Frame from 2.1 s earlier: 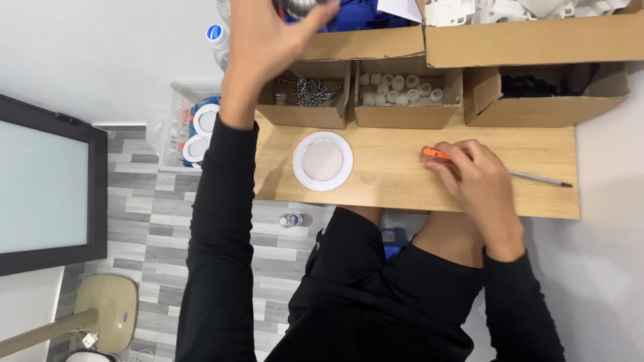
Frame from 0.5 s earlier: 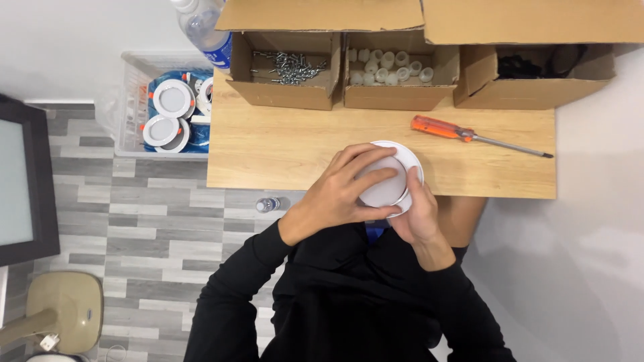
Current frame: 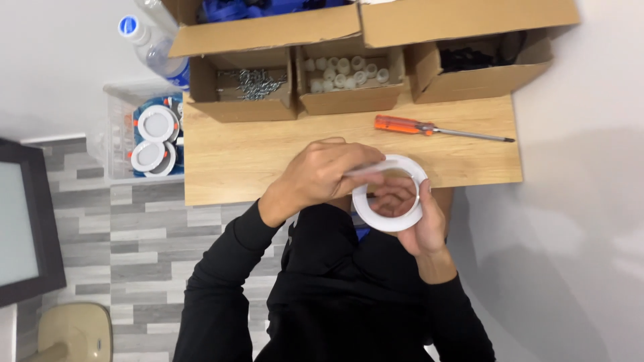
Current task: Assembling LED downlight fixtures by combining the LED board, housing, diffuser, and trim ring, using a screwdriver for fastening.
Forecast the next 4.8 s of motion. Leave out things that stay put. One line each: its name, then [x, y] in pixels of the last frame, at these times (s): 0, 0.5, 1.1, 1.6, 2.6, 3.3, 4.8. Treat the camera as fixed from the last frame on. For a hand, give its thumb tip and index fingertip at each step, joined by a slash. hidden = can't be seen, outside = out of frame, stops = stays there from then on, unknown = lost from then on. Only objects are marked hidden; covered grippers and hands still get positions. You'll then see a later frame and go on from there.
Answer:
white trim ring: [390, 193] [413, 204] [422, 196] [406, 193] [341, 177] [327, 160] hidden
frosted diffuser disc: [370, 169] [373, 71] [365, 74] stops
left hand: [379, 180]/[383, 157] [376, 72]/[381, 65] [411, 193]/[423, 150] [388, 194]/[400, 212] [315, 182]/[318, 190] [300, 179]/[289, 153] [197, 191]/[196, 185]
right hand: [429, 183]/[389, 182] [453, 193]/[411, 200] [466, 187]/[422, 189] [421, 202]/[430, 194] [369, 175]/[371, 159] [355, 170]/[358, 160] unknown

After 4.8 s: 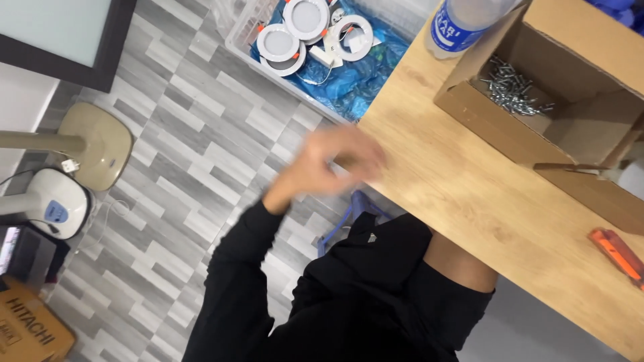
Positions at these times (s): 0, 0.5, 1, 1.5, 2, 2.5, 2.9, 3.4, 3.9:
gray metal LED housing: [306, 15] [306, 15] [300, 3] outside [428, 194] [564, 321] [595, 304] [574, 264] [584, 277]
white trim ring: [306, 15] [306, 15] [300, 3] outside [406, 186] [541, 306] [568, 290] [551, 234] [477, 185]
frosted diffuser disc: [306, 15] [306, 15] [300, 3] [340, 54] [407, 138] [538, 303] [564, 287] [520, 234] [482, 188]
left hand: [377, 170]/[380, 163] [309, 17]/[290, 4] [322, 16]/outside [312, 11]/outside [407, 252]/[428, 119] [498, 339]/[634, 302] [574, 356]/[640, 271] [576, 272]/[605, 209] [475, 175]/[497, 138]

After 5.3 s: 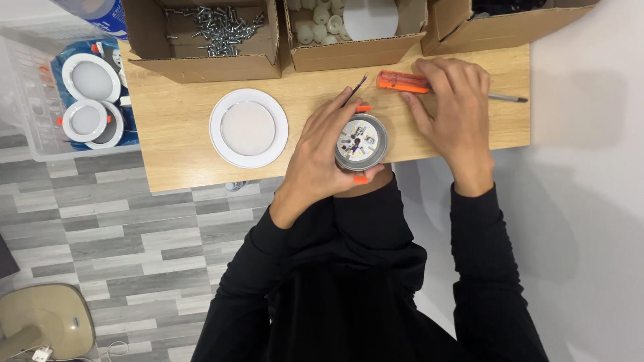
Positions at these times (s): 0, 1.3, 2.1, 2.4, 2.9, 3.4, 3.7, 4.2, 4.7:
orange-handled screwdriver: [443, 88] [468, 140] [429, 150] [434, 142] [463, 120] [456, 118] [462, 121] [459, 123] [451, 128]
left hand: [386, 165]/[360, 103] [383, 153]/[351, 103] [382, 151]/[352, 102] [383, 152]/[352, 102] [382, 152]/[351, 104] [383, 154]/[351, 104] stops
right hand: [406, 89]/[419, 68] [481, 140]/[495, 124] [420, 156]/[445, 146] [424, 148]/[476, 119] [455, 116]/[533, 89] [447, 112]/[492, 87] [449, 120]/[465, 127] [444, 125]/[460, 133] [437, 127]/[444, 129]

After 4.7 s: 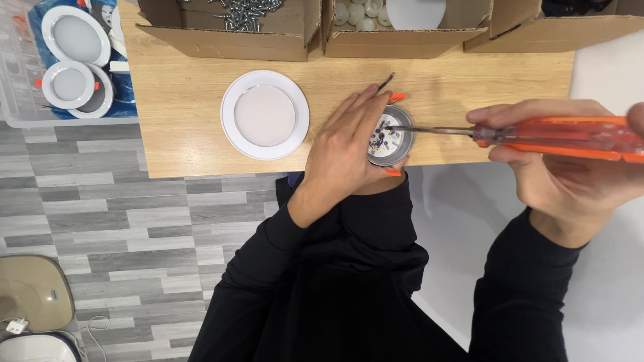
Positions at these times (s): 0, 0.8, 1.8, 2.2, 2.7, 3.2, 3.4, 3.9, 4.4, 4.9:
orange-handled screwdriver: [498, 135] [509, 150] [469, 140] [458, 141] [520, 160] [518, 138] [518, 140] [533, 104] [482, 170] [449, 192]
gray metal LED housing: [386, 135] [384, 133] [385, 132] [385, 131] [384, 132] [384, 132] [384, 132] [384, 133] [400, 177] [400, 217]
left hand: [411, 158]/[387, 97] [409, 154]/[383, 94] [409, 151]/[384, 93] [405, 148]/[385, 93] [407, 151]/[383, 94] [410, 159]/[383, 93] [410, 154]/[384, 94] [407, 155]/[385, 94] [416, 212]/[418, 138] [405, 271]/[413, 181]
right hand: [493, 135]/[499, 136] [503, 151]/[498, 147] [494, 154]/[456, 140] [446, 145]/[497, 119] [512, 162]/[522, 164] [509, 123]/outside [517, 129]/outside [540, 98]/outside [468, 151]/[477, 117] [411, 176]/[417, 184]

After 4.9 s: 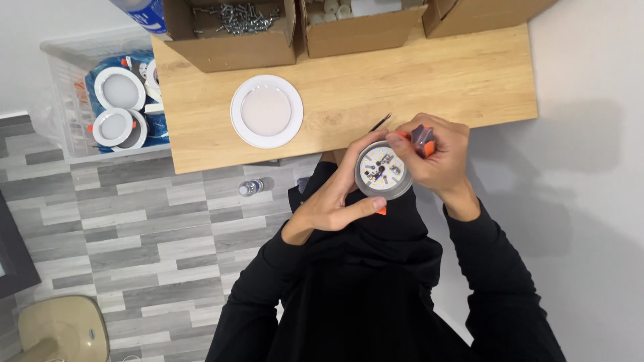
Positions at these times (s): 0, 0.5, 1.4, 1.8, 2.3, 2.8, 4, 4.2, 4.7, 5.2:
orange-handled screwdriver: [423, 143] [437, 126] [446, 90] [438, 73] [444, 80] [429, 85] [449, 90] [448, 90] [449, 89] [441, 71]
gray metal LED housing: [383, 170] [402, 184] [405, 156] [393, 131] [403, 126] [384, 127] outside outside outside outside
left hand: [393, 215]/[388, 134] [398, 227]/[397, 141] [397, 206]/[394, 120] [386, 188]/[382, 92] [388, 173]/[408, 105] [380, 178]/[382, 83] outside outside outside [255, 25]/outside
right hand: [387, 134]/[395, 142] [398, 123]/[409, 145] [406, 94]/[414, 111] [398, 77]/[404, 89] [410, 61]/[414, 81] [398, 86]/[411, 100] [394, 81]/[419, 74] [393, 82]/[415, 74] [394, 83]/[415, 74] [392, 85]/[410, 68]

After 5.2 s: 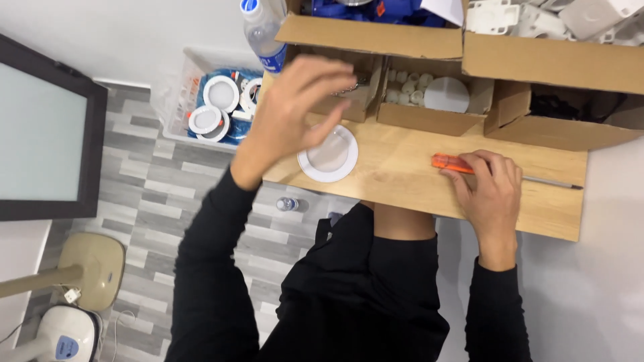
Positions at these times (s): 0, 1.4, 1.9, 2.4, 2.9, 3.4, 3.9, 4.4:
white trim ring: [328, 153] [409, 230] [401, 237] [402, 237] [427, 229] [419, 218] [404, 206] [603, 76]
frosted diffuser disc: [328, 152] [396, 214] [423, 117] [430, 93] stops
left hand: [350, 101]/[354, 82] [403, 234]/[414, 201] [443, 148]/[443, 105] [447, 129]/[441, 91] [407, 226]/[423, 187] [395, 217]/[405, 223] [381, 207]/[383, 178] [369, 178]/[367, 161]
right hand: [444, 168]/[464, 160] [446, 232]/[417, 213] [439, 237]/[408, 225] [442, 237]/[409, 228] [476, 235]/[435, 218] [458, 231]/[441, 196] [440, 214]/[431, 212] outside

